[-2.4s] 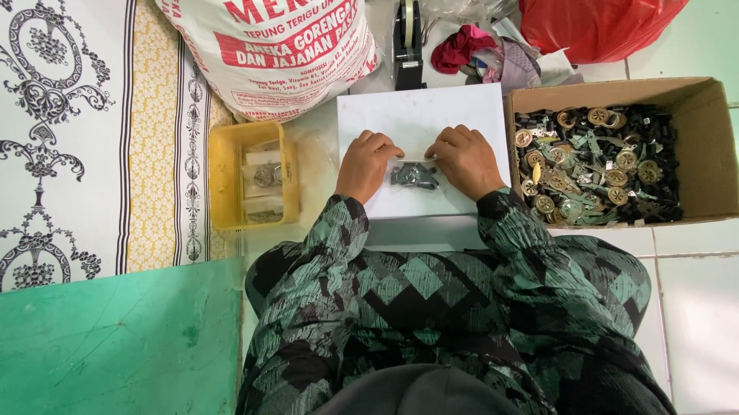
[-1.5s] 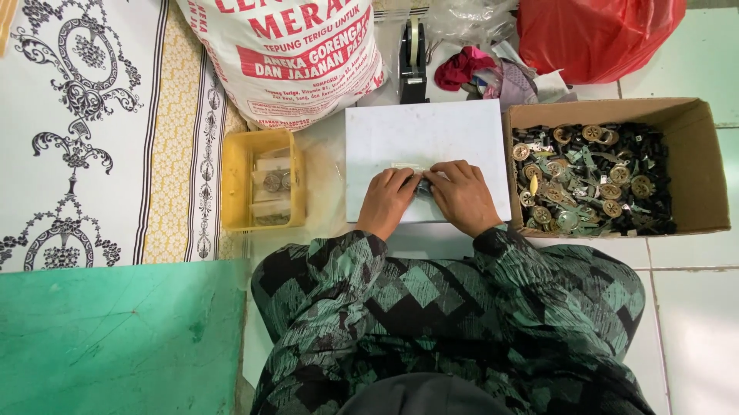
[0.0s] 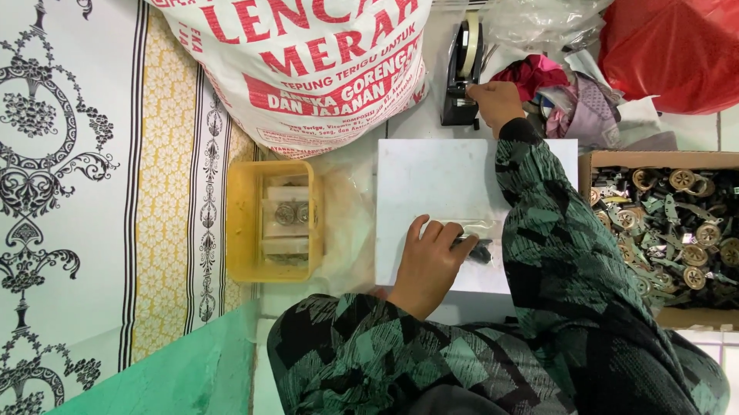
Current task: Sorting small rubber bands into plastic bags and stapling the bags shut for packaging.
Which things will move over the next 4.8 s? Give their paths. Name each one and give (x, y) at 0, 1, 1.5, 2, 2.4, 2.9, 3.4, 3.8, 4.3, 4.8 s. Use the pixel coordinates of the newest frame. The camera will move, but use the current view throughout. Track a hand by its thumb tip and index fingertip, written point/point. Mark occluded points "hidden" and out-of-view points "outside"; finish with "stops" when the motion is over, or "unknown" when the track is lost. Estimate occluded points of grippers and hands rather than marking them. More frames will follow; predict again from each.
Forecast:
small clear plastic bag of black parts: (473, 242) (473, 242) (475, 243) (478, 247) (482, 255) (473, 251) (480, 252) (482, 254) (484, 250) (488, 259)
piece of clear adhesive tape: (465, 84) (465, 105) (467, 104) (472, 105) (498, 193) (476, 240) (481, 244) (484, 245) hidden hidden
left hand: (462, 245)/(475, 240) (458, 241)/(471, 236) (460, 241)/(473, 238) (463, 243)/(475, 240) (468, 253)/(478, 246) (473, 262)/(478, 231) (474, 254)/(488, 235) (479, 240)/(480, 238) (489, 242)/(485, 241) (489, 243)/(485, 239)
right hand: (472, 88)/(473, 94) (476, 109)/(477, 115) (472, 119)/(481, 124) (473, 123)/(495, 129) (509, 191)/(506, 192) (491, 245)/(490, 243) (488, 244)/(487, 244) (490, 252)/(488, 250) (487, 249)/(487, 247) (500, 270)/(507, 264)

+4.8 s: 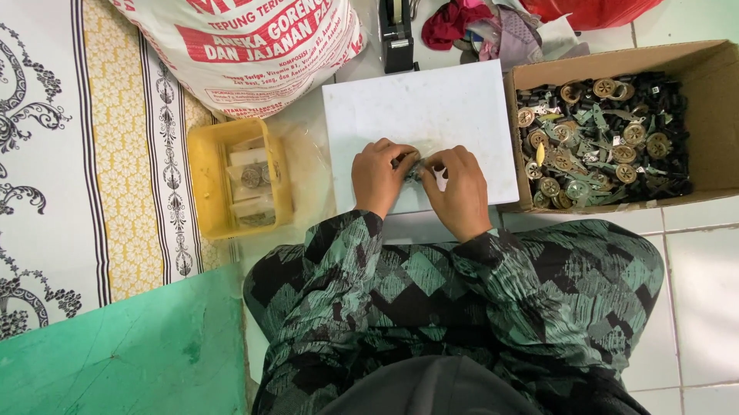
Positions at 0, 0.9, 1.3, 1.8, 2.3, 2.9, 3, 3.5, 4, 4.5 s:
small clear plastic bag of black parts: (417, 168) (416, 171) (410, 173) (403, 190) (411, 187) (411, 193) (409, 195) (403, 173) (397, 178) (293, 176)
left hand: (417, 156)/(414, 154) (403, 154)/(396, 151) (403, 159)/(395, 140) (386, 166)/(390, 163) (407, 185)/(399, 173) (394, 176)/(399, 177) (388, 176)/(398, 180) (369, 170)/(387, 158) (368, 172)/(380, 151) (293, 180)/(283, 168)
right hand: (425, 172)/(429, 165) (438, 153)/(436, 139) (425, 162)/(429, 154) (421, 171)/(424, 166) (425, 177)/(427, 164) (419, 180)/(423, 179) (420, 180)/(424, 179) (426, 175)/(428, 172) (413, 187)/(411, 186) (310, 177)/(315, 163)

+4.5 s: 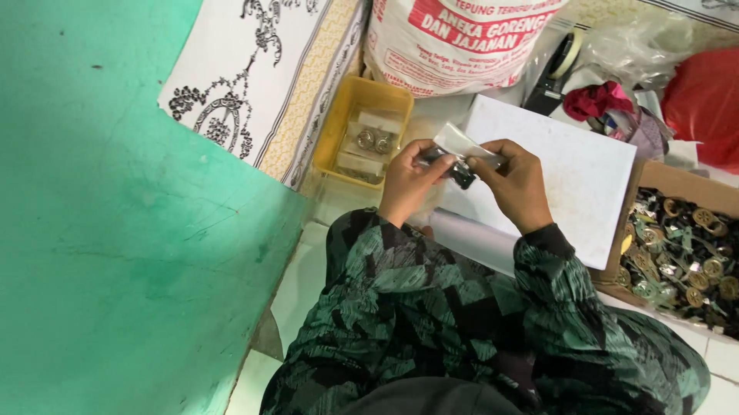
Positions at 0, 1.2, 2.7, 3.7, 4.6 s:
small clear plastic bag of black parts: (462, 154) (359, 144) (375, 139) stops
flat silver metal piece: hidden hidden hidden (664, 279) (677, 253)
left hand: (451, 159)/(440, 146) (351, 156)/(350, 140) (678, 289)/(679, 284) (669, 284)/(666, 283) (690, 248)/(688, 242)
right hand: (471, 164)/(479, 155) (368, 133)/(364, 133) (680, 298)/(673, 297) (699, 289)/(689, 286) (718, 257)/(717, 251)

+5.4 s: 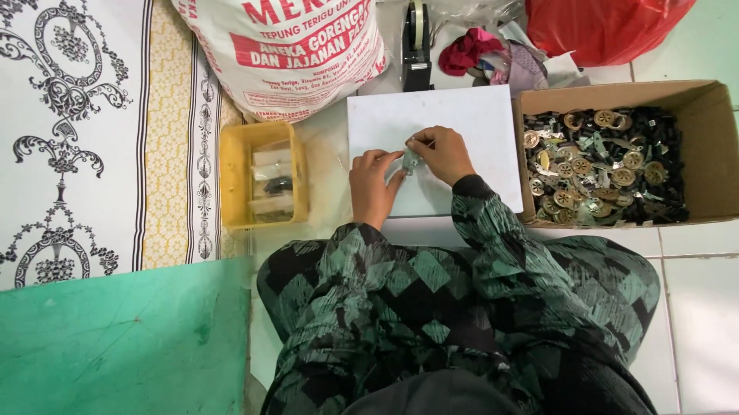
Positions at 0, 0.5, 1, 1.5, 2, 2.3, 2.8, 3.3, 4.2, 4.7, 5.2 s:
flat silver metal piece: hidden hidden hidden hidden hidden hidden (578, 150) (520, 155) (421, 149) stops
left hand: (404, 170)/(402, 154) (412, 168)/(406, 155) (411, 166)/(405, 145) (470, 155)/(470, 131) (548, 174)/(550, 167) (531, 170)/(533, 170) (590, 147)/(582, 141) (533, 160)/(530, 147) (415, 161)/(411, 144) (418, 160)/(417, 144) (420, 158)/(421, 139)
right hand: (412, 145)/(414, 142) (417, 149)/(420, 139) (420, 158)/(418, 140) (588, 130)/(584, 124) (590, 185)/(589, 188) (582, 189)/(581, 196) (620, 155)/(613, 151) (555, 161)/(549, 158) (428, 154)/(428, 144) (432, 156)/(431, 145) (433, 156)/(436, 146)

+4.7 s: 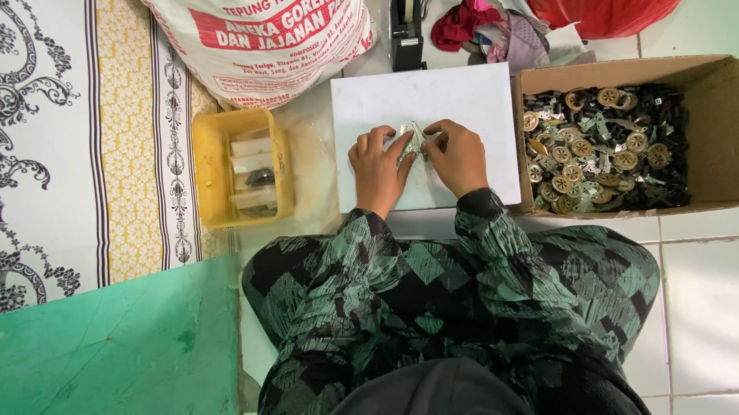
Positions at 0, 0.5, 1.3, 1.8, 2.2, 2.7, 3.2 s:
flat silver metal piece: (408, 139) (408, 137) (391, 139) stops
flat silver metal piece: hidden hidden hidden hidden (651, 143) (585, 133) (427, 163)
left hand: (414, 152)/(413, 135) (417, 150)/(417, 129) (600, 160)/(602, 147) (599, 164)/(597, 163) (611, 140)/(608, 140) (569, 132)/(563, 130) (422, 166)/(420, 146)
right hand: (429, 147)/(429, 135) (431, 148)/(434, 136) (634, 169)/(634, 161) (622, 170)/(622, 166) (657, 148)/(660, 140) (602, 143)/(601, 134) (438, 170)/(441, 165)

